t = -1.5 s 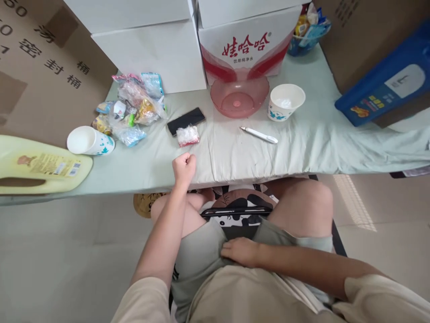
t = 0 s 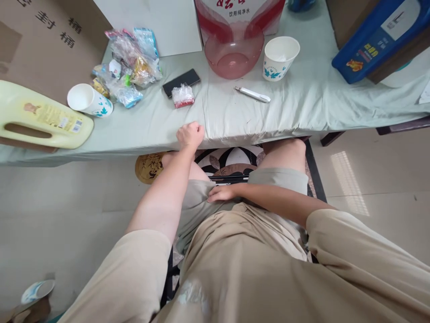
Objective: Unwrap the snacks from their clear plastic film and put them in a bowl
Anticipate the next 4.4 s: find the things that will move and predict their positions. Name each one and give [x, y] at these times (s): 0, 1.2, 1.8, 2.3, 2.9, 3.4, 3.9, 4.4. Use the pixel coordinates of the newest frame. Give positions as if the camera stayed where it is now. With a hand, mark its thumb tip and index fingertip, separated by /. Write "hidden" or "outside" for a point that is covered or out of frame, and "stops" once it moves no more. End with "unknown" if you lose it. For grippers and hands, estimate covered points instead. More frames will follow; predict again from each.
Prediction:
white utility knife: [253, 94] [253, 94] [247, 93] [226, 103] [232, 109] [231, 106] [228, 102] [221, 101]
red and white snack packet: [183, 97] [183, 97] [182, 97] [208, 105] [208, 101] [208, 101] [207, 97] [207, 98]
clear plastic film: [182, 94] [182, 94] [182, 94] [208, 103] [209, 100] [209, 100] [208, 96] [208, 95]
left hand: [198, 127]/[198, 132] [183, 110]/[181, 117] [186, 105]/[181, 94] [206, 109]/[205, 99] [235, 201]/[246, 207] [214, 126]/[211, 139] [211, 102]/[203, 94] [210, 102]/[199, 95]

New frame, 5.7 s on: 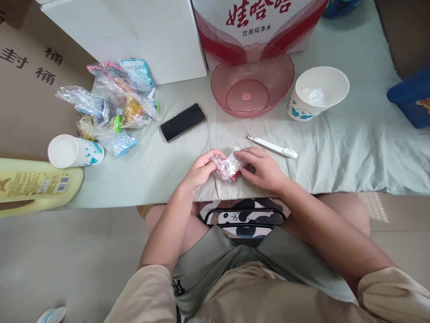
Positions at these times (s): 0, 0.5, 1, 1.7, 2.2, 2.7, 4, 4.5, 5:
red and white snack packet: [230, 168] [232, 162] [233, 159] [231, 157] [233, 166] [241, 163] [247, 79] [241, 109] [243, 108]
clear plastic film: [226, 166] [221, 161] [222, 157] [215, 156] [222, 172] [230, 187] [233, 181] [227, 180] [220, 169]
left hand: [220, 165]/[222, 160] [210, 149]/[210, 148] [200, 145]/[202, 145] [190, 167]/[195, 174] [195, 157]/[197, 153] [226, 167]/[226, 166] [215, 155]/[214, 167] [211, 152]/[212, 164] [206, 164]/[199, 145]
right hand: [241, 169]/[231, 154] [243, 164]/[239, 164] [263, 157]/[258, 148] [251, 163]/[242, 155] [245, 192]/[247, 196] [250, 173]/[244, 164] [244, 76]/[260, 75] [243, 99]/[248, 114] [249, 168]/[242, 161]

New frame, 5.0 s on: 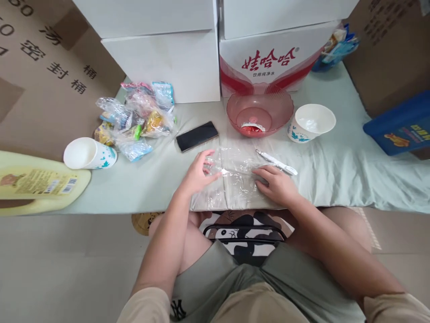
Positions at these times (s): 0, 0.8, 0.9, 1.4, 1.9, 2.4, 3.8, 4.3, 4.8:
clear plastic film: [233, 178] [236, 173] [234, 174] [242, 175] [241, 180] [235, 179] [249, 207] [265, 225] [248, 191]
left hand: [221, 172]/[214, 155] [208, 154]/[207, 155] [208, 156]/[203, 150] [222, 176]/[226, 165] [219, 172]/[211, 173] [207, 156]/[203, 161] [242, 175]/[228, 184] [238, 172]/[231, 178] [216, 153]/[224, 145]
right hand: [258, 179]/[251, 173] [268, 173]/[262, 163] [260, 180]/[252, 168] [261, 176]/[255, 165] [267, 174]/[267, 178] [269, 174]/[264, 169] [254, 198]/[247, 196] [249, 210]/[243, 209] [249, 186]/[241, 184]

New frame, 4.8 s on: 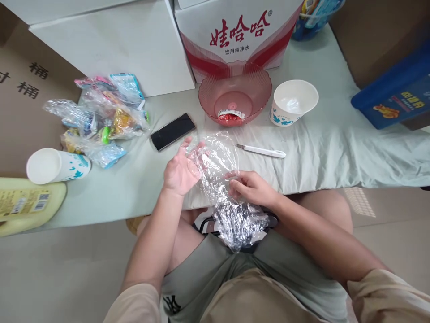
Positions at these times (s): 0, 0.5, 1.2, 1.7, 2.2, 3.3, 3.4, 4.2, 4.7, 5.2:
clear plastic film: [226, 188] [219, 173] [221, 174] [221, 185] [219, 187] [228, 188] [229, 187] [230, 185] stops
left hand: [181, 153]/[196, 141] [216, 167]/[218, 166] [215, 178]/[219, 170] [213, 177]/[212, 177] [210, 173]/[211, 172] [226, 185]/[226, 179] [224, 184]/[224, 178] [226, 180]/[221, 174] [225, 182]/[221, 174] [221, 179]/[220, 172]
right hand: [228, 182]/[222, 180] [235, 173]/[229, 162] [233, 181]/[226, 157] [237, 180]/[236, 190] [242, 168]/[236, 153] [239, 188]/[238, 185] [239, 188]/[237, 183] [243, 185]/[241, 182] [239, 180]/[242, 172] [242, 183]/[242, 176]

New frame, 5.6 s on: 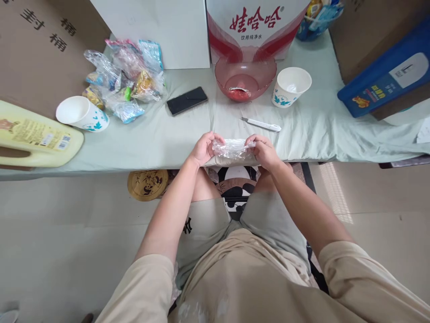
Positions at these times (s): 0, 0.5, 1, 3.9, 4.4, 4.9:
clear plastic film: [232, 151] [231, 142] [242, 142] hidden hidden hidden
blue snack packet in clear film: [129, 111] [129, 111] [129, 111] [129, 111] [132, 113] [178, 123]
left hand: [220, 137]/[222, 143] [223, 143]/[216, 130] [233, 143]/[226, 138] [127, 118]/[120, 121] [138, 106]/[118, 105] unknown
right hand: [249, 139]/[247, 145] [243, 146]/[247, 133] [252, 148]/[260, 153] [242, 143]/[248, 149] stops

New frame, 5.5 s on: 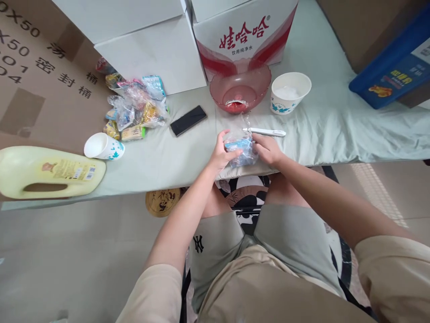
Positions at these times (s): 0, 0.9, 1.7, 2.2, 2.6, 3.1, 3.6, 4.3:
white utility knife: [265, 132] [265, 132] [265, 132] [262, 131] [272, 140] [261, 150] [291, 139] [295, 137]
blue snack packet in clear film: [240, 149] [241, 152] [240, 146] [243, 144] [245, 141] [243, 141] [242, 140] [244, 144]
left hand: [243, 150]/[228, 130] [240, 152]/[243, 143] [236, 142]/[234, 140] [240, 156]/[236, 138] [245, 154]/[235, 135] [245, 153]/[233, 134] [245, 150]/[233, 136] [217, 140]/[218, 143]
right hand: [252, 145]/[247, 147] [248, 161]/[240, 156] [250, 163]/[245, 159] [269, 138]/[267, 130] [282, 148]/[277, 152] [267, 154]/[265, 160] [299, 151]/[296, 155] [271, 141]/[269, 133]

